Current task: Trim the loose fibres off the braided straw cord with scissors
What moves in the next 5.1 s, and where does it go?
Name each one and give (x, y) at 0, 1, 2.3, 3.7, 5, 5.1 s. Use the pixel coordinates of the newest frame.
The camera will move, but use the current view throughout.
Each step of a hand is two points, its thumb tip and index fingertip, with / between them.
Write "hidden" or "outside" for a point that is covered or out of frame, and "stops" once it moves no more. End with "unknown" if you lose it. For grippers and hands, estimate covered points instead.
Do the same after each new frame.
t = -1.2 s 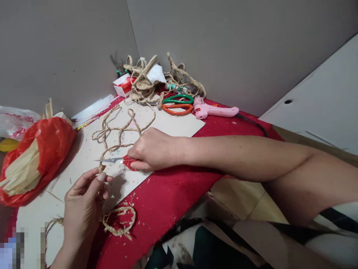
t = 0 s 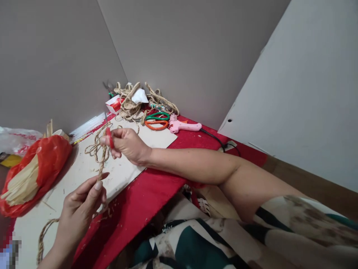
red-handled scissors: (109, 132) (101, 143) (105, 157) (114, 167) stops
left hand: (102, 186)/(105, 177) (101, 182)/(101, 165) (108, 179)/(111, 176) (102, 174)/(103, 170) stops
right hand: (96, 137)/(108, 142) (90, 160)/(104, 159) (105, 168)/(110, 167) (122, 170)/(128, 161) (120, 172)/(128, 164) (120, 172)/(128, 164)

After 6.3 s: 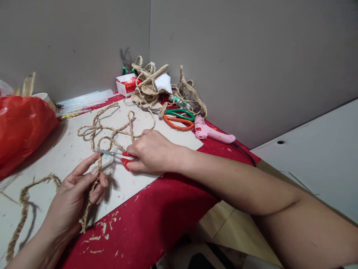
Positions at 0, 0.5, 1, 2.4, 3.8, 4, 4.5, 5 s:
red-handled scissors: (119, 155) (118, 153) (116, 154) (113, 161) (112, 160) (113, 157) (112, 158) (113, 161)
long braided straw cord: (100, 160) (101, 158) (96, 158) (93, 156) (90, 156) (90, 156) (89, 157) (93, 153)
left hand: (105, 175)/(100, 153) (104, 170)/(107, 165) (97, 168)/(103, 163) (94, 174)/(92, 165) (94, 173)/(92, 160) (94, 173)/(92, 158) (93, 175)/(91, 159) (95, 169)/(92, 161)
right hand: (127, 164)/(136, 159) (126, 161)/(137, 160) (125, 165)/(138, 163) (123, 171)/(132, 161) (121, 167)/(131, 163) (121, 167)/(131, 161) (121, 165)/(130, 164) (122, 171)/(130, 160)

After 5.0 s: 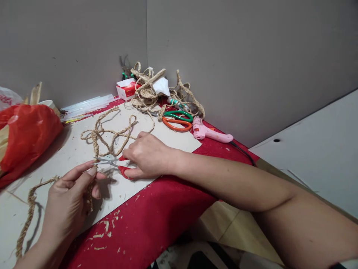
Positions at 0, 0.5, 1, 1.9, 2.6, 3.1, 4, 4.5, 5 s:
red-handled scissors: (115, 163) (116, 157) (117, 161) (112, 144) (112, 161) (112, 173) (113, 165) (110, 169) (112, 161)
long braided straw cord: (96, 155) (94, 157) (96, 156) (84, 143) (84, 157) (90, 165) (90, 164) (90, 167) (87, 165)
left hand: (98, 170)/(95, 163) (97, 171)/(93, 163) (99, 169)/(94, 165) (84, 173)/(67, 153) (85, 189)/(86, 170) (92, 188)/(90, 175) (92, 190)/(89, 173) (94, 191)/(87, 170) (94, 187)/(84, 166)
right hand: (124, 172)/(131, 161) (124, 166)/(132, 162) (127, 168)/(134, 163) (120, 155)/(127, 152) (122, 171)/(130, 165) (123, 179)/(130, 169) (123, 174)/(131, 163) (121, 176)/(130, 166) (122, 171)/(130, 165)

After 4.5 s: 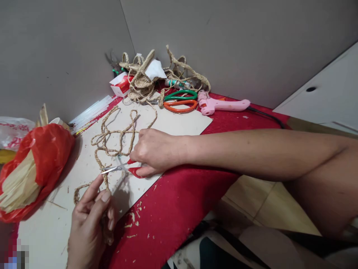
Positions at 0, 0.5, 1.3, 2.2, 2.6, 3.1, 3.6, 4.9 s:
red-handled scissors: (123, 167) (122, 160) (126, 164) (130, 170) (128, 168) (128, 170) (129, 168) (124, 170)
long braided straw cord: (104, 170) (101, 168) (106, 166) (112, 164) (111, 163) (107, 165) (109, 164) (114, 165)
left hand: (112, 191)/(103, 173) (111, 187)/(99, 170) (112, 185)/(104, 171) (107, 185)/(102, 177) (108, 185)/(103, 179) (105, 193)/(100, 180) (103, 194)/(99, 178) (106, 187)/(107, 182)
right hand: (135, 172)/(142, 161) (134, 167)/(141, 160) (136, 168)/(144, 163) (141, 174)/(148, 163) (140, 174)/(147, 161) (140, 177)/(147, 167) (141, 170)/(147, 167) (138, 174)/(145, 169)

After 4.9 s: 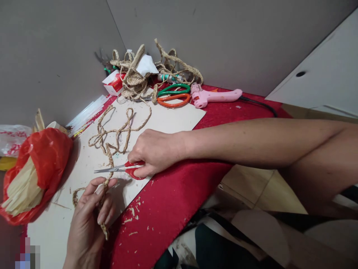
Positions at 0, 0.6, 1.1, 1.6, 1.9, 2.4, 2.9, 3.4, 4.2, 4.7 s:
red-handled scissors: (121, 169) (126, 175) (128, 175) (126, 172) (127, 175) (107, 164) (100, 182) (105, 177) (120, 176) (116, 172)
long braided straw cord: (111, 164) (110, 167) (113, 168) (112, 167) (113, 168) (114, 181) (128, 192) (127, 192) (92, 173) (96, 174)
left hand: (104, 187)/(105, 182) (109, 186)/(106, 184) (109, 188)/(106, 184) (108, 189)/(103, 184) (111, 189)/(105, 183) (113, 187)/(111, 185) (123, 196)/(129, 198) (132, 198)/(129, 193) (96, 189)/(98, 194) (101, 191)/(100, 183)
right hand: (134, 172)/(141, 166) (137, 180)/(143, 168) (140, 180)/(145, 167) (139, 175)/(145, 168) (138, 181)/(143, 167) (124, 171)/(125, 167) (121, 181)/(109, 176) (122, 182)/(131, 179) (131, 180)/(139, 169) (128, 180)/(134, 164)

